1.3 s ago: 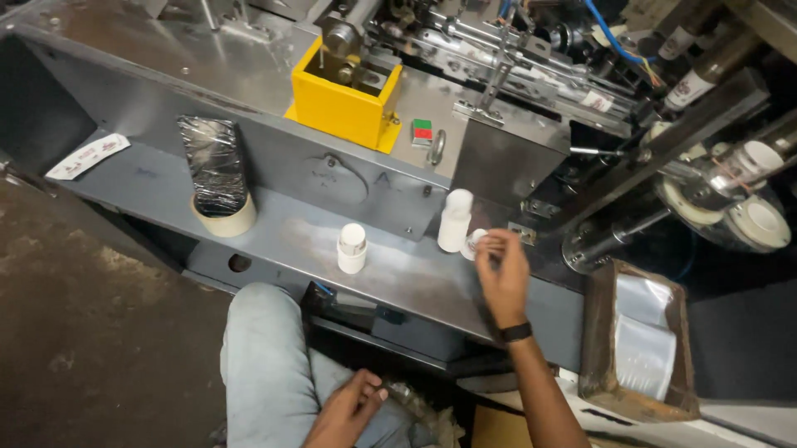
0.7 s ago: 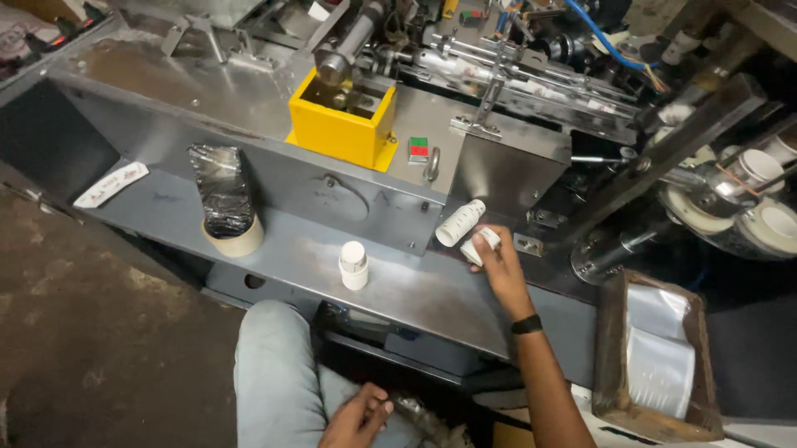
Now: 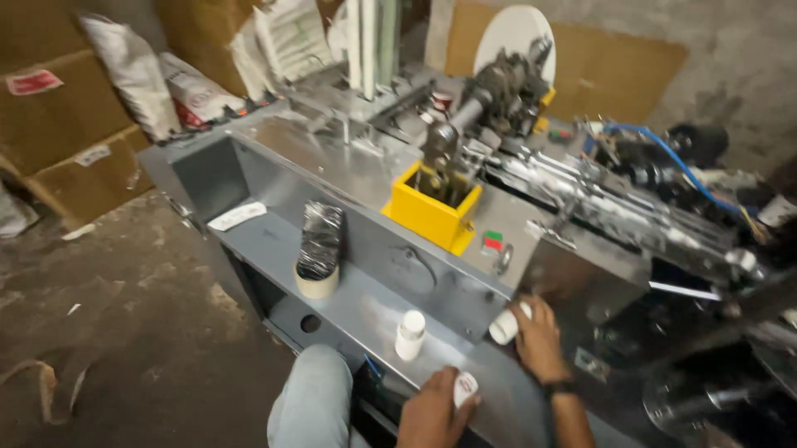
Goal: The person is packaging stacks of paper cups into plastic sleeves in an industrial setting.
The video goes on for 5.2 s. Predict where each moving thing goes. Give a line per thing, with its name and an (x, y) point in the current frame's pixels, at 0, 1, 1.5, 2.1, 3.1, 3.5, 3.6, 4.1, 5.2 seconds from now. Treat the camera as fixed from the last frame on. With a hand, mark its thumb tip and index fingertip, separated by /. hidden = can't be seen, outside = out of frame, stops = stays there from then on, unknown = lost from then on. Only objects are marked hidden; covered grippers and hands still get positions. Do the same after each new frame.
stack of white paper cups: (509, 324) (485, 370) (444, 354) (438, 354) (431, 341) stops
left hand: (477, 402)/(454, 372) (427, 389)/(435, 383) (333, 239)/(290, 211) (339, 239)/(293, 212) (392, 416)/(387, 407) (393, 416)/(390, 408) (396, 411)/(392, 405) (427, 429)/(421, 412) (407, 432)/(416, 428)
right hand: (520, 333)/(511, 307) (471, 382)/(492, 344) (434, 378)/(454, 341) (426, 378)/(446, 344) (510, 397)/(516, 363) unknown

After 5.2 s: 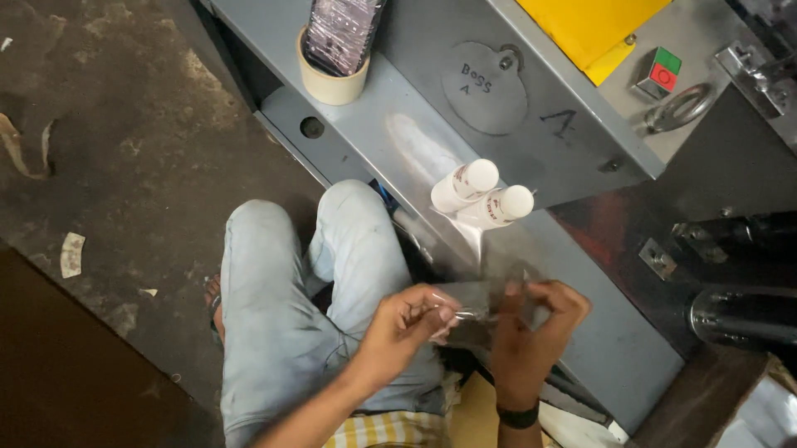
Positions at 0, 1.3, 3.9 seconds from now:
clear plastic sleeve: (486, 299) (410, 318) (540, 320)
left hand: (449, 317)/(459, 313) (402, 323)/(391, 320) (378, 42)/outside
right hand: (513, 291)/(528, 288) (417, 342)/(421, 335) (533, 355)/(559, 331)

